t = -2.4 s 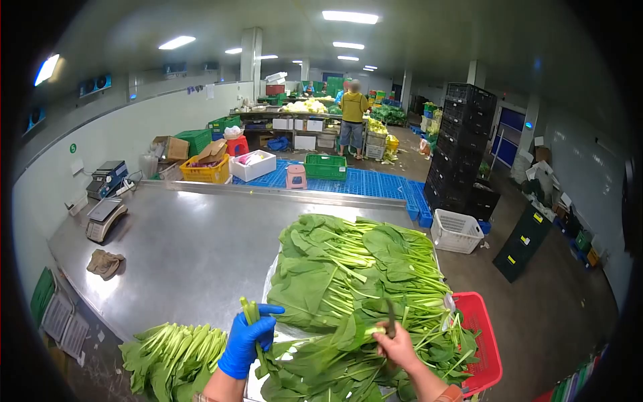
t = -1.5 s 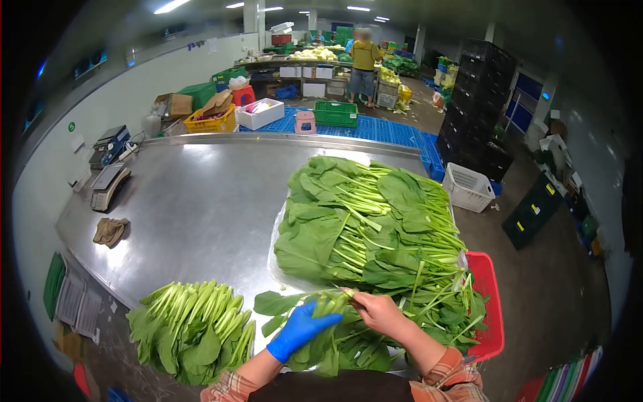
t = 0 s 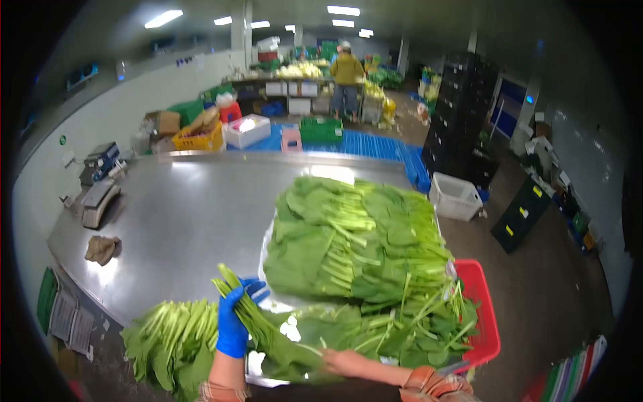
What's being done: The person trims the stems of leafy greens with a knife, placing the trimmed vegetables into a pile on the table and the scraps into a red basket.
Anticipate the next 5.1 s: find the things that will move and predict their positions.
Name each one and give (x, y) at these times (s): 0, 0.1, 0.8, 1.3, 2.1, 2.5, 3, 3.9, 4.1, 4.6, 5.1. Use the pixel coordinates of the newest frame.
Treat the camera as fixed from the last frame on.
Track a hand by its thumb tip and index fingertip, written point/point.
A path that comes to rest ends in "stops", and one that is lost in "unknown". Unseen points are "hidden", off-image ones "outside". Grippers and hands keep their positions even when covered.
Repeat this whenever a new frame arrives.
dark-bladed knife: hidden hidden (383, 307) (345, 308) (351, 303) hidden hidden hidden hidden (396, 308) (351, 306)
bunch of leafy greens: (251, 316) (252, 317) (302, 343) (313, 335) (290, 341) (208, 345) (210, 348) hidden hidden hidden hidden
heap of loose leaf scraps: (362, 335) (362, 335) (362, 335) (362, 335) (362, 335) (310, 347) (366, 339) (439, 335) (461, 322) stops
bunch of leafy greens: hidden hidden hidden hidden hidden hidden hidden hidden hidden (362, 325) (332, 322)
left hand: (239, 288)/(244, 278) (242, 294)/(245, 284) (312, 341)/(313, 327) (326, 334)/(320, 326) (294, 337)/(291, 318) (226, 337)/(191, 318) (220, 339)/(190, 323) (229, 311)/(219, 298) (260, 314)/(258, 304) (362, 331)/(365, 315) (334, 329)/(334, 318)
right hand: (325, 369)/(320, 360) (333, 374)/(326, 365) (373, 316)/(379, 309) (344, 319)/(340, 309) (333, 320)/(335, 315) (311, 348)/(311, 327) (320, 371)/(311, 355) (448, 295)/(459, 280) (439, 286)/(448, 275) (383, 328)/(383, 309) (351, 323)/(348, 317)

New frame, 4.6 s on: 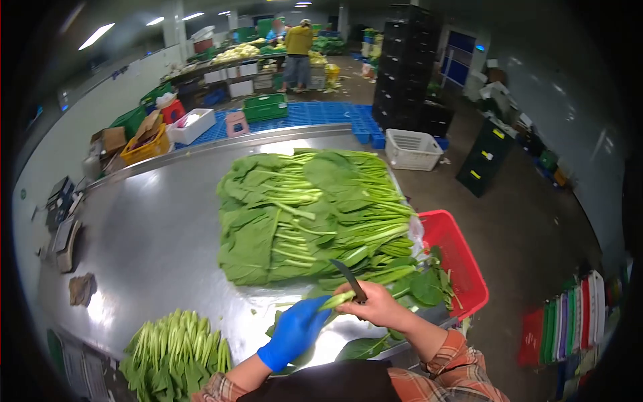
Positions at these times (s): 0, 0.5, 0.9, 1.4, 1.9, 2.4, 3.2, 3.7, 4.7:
dark-bladed knife: (354, 284) (308, 289) (309, 272) (311, 248) (295, 291) (339, 291) (396, 287) (431, 282) (425, 267)
bunch of leafy greens: (321, 309) (291, 310) (253, 315) (237, 324) (279, 329) (263, 304) (291, 338) (383, 312) (382, 296)
left hand: (323, 315)/(323, 297) (294, 317)/(293, 305) (269, 313)/(265, 306) (273, 317)/(263, 294) (281, 312)/(284, 309) (279, 304)/(275, 289) (307, 335)/(305, 325) (398, 313)/(396, 299) (396, 293)/(394, 282)
right hand: (344, 308)/(340, 287) (313, 307)/(308, 300) (314, 219)/(317, 215) (301, 265)/(305, 247) (303, 304)/(294, 292) (321, 309)/(327, 308) (405, 279)/(405, 271) (418, 299)/(413, 290) (418, 272)/(419, 259)

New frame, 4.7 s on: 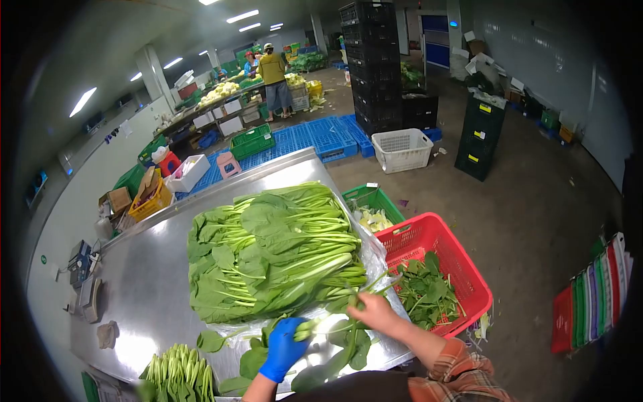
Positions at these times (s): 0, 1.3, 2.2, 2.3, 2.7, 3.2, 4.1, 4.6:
dark-bladed knife: (360, 301) (313, 316) (348, 266) (331, 292) (299, 316) (320, 310) (361, 249) (312, 294)
bunch of leafy greens: (293, 337) (289, 341) (285, 351) (286, 359) (284, 350) (293, 345) (287, 353) (309, 344)
left hand: (311, 334)/(307, 323) (303, 336)/(297, 330) (303, 348)/(294, 331) (302, 350)/(295, 338) (300, 350)/(291, 334) (303, 349)/(296, 336) (300, 360)/(296, 337) (316, 351)/(307, 334)
right hand: (348, 308)/(354, 292) (320, 326)/(314, 316) (330, 293)/(333, 280) (318, 314)/(318, 300) (316, 328)/(300, 317) (311, 334)/(309, 321) (347, 252)/(356, 245) (298, 309)/(306, 308)

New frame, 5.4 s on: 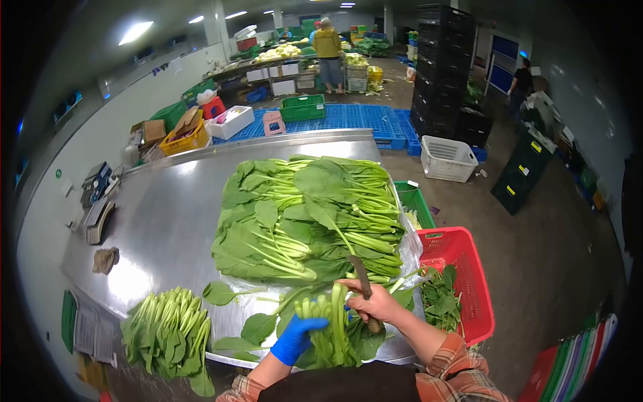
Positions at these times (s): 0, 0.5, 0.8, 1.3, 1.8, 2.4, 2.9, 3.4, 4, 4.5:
dark-bladed knife: (364, 282) (397, 241) (400, 250) (379, 264) (407, 262) (387, 273) (364, 285) (394, 258) (437, 257) (375, 268)
bunch of leafy greens: (330, 327) (183, 317) (136, 324) (149, 321) hidden hidden hidden hidden hidden hidden
bunch of leafy greens: hidden hidden hidden hidden hidden hidden (331, 311) (269, 278) (256, 282) (310, 325)
left hand: (324, 323)/(333, 304) (191, 310)/(180, 291) (159, 305)/(148, 296) (225, 302)/(215, 288) (264, 333)/(258, 327) (320, 320)/(321, 313) (338, 296)/(336, 294) (280, 261)/(279, 242) (274, 259)/(279, 252) (332, 307)/(332, 290)
right hand: (349, 299)/(343, 288) (396, 241)/(396, 239) (390, 270)/(392, 265) (370, 275)/(372, 265) (397, 273)/(398, 266) (386, 238)/(392, 229) (354, 292)/(348, 279) (387, 267)/(387, 261) (420, 270)/(417, 265) (354, 281)/(357, 283)

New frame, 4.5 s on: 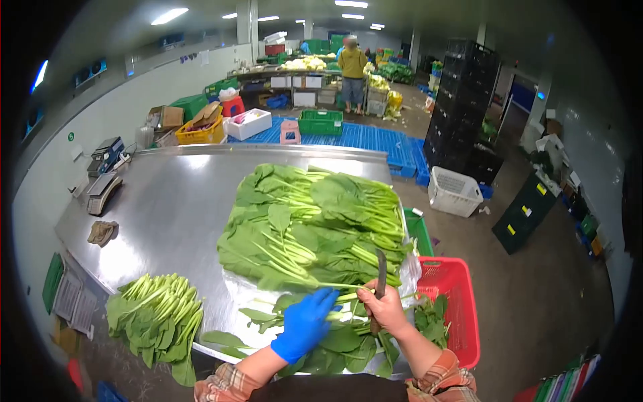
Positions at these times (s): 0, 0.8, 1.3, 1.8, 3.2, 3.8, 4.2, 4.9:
dark-bladed knife: (381, 281) (377, 309) (393, 308) (350, 299) (361, 293) (346, 297) (361, 301) (344, 308)
bunch of leafy greens: (311, 327) (305, 310) (333, 333) (328, 322) (322, 322) (316, 314) (273, 323) (323, 329)
left hand: (335, 313)/(338, 296) (305, 304)/(310, 298) (336, 336)/(345, 320) (341, 321)/(338, 311) (333, 326)/(326, 313) (324, 318)/(318, 307) (284, 325)/(285, 308) (330, 337)/(325, 318)
right hand: (360, 291)/(362, 293) (372, 316)/(371, 308) (379, 316)/(386, 313) (355, 311)/(351, 299) (344, 313)/(346, 302) (344, 306)/(342, 297) (350, 316)/(350, 310) (345, 316)/(341, 307)

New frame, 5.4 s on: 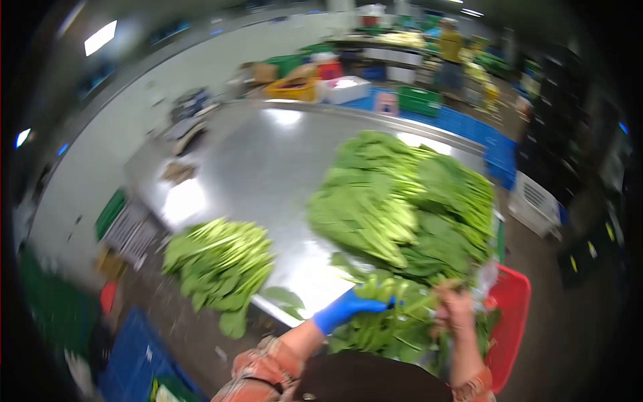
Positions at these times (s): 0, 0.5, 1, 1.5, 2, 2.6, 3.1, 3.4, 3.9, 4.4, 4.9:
dark-bladed knife: (466, 289) (494, 281) (458, 279) (406, 273) (402, 292) (406, 287) (410, 282) (422, 290) (412, 287) (421, 273) (432, 252)
bunch of leafy greens: (377, 310) (198, 244) (224, 248) (224, 248) hidden hidden hidden hidden hidden hidden hidden
bunch of leafy greens: hidden hidden (368, 239) (350, 280) (354, 300) (343, 311) (348, 299) (379, 301) (379, 300) (355, 313) (335, 291)
left hand: (380, 308)/(389, 294) (239, 239)/(231, 226) (280, 255)/(272, 244) (387, 289)/(390, 272) (380, 296)/(379, 287) (367, 312)/(364, 305) (375, 307)/(383, 288) (391, 303)/(384, 297) (389, 302)/(385, 293) (363, 310)/(370, 292) (353, 286)/(351, 270)
right hand: (444, 289)/(444, 291) (483, 289)/(488, 282) (389, 264)/(405, 252) (396, 292)/(400, 278) (398, 302)/(398, 291) (396, 293)/(390, 275) (392, 284)/(400, 278) (414, 296)/(410, 281) (409, 296)/(407, 288) (409, 240)/(417, 235) (411, 268)/(415, 258)

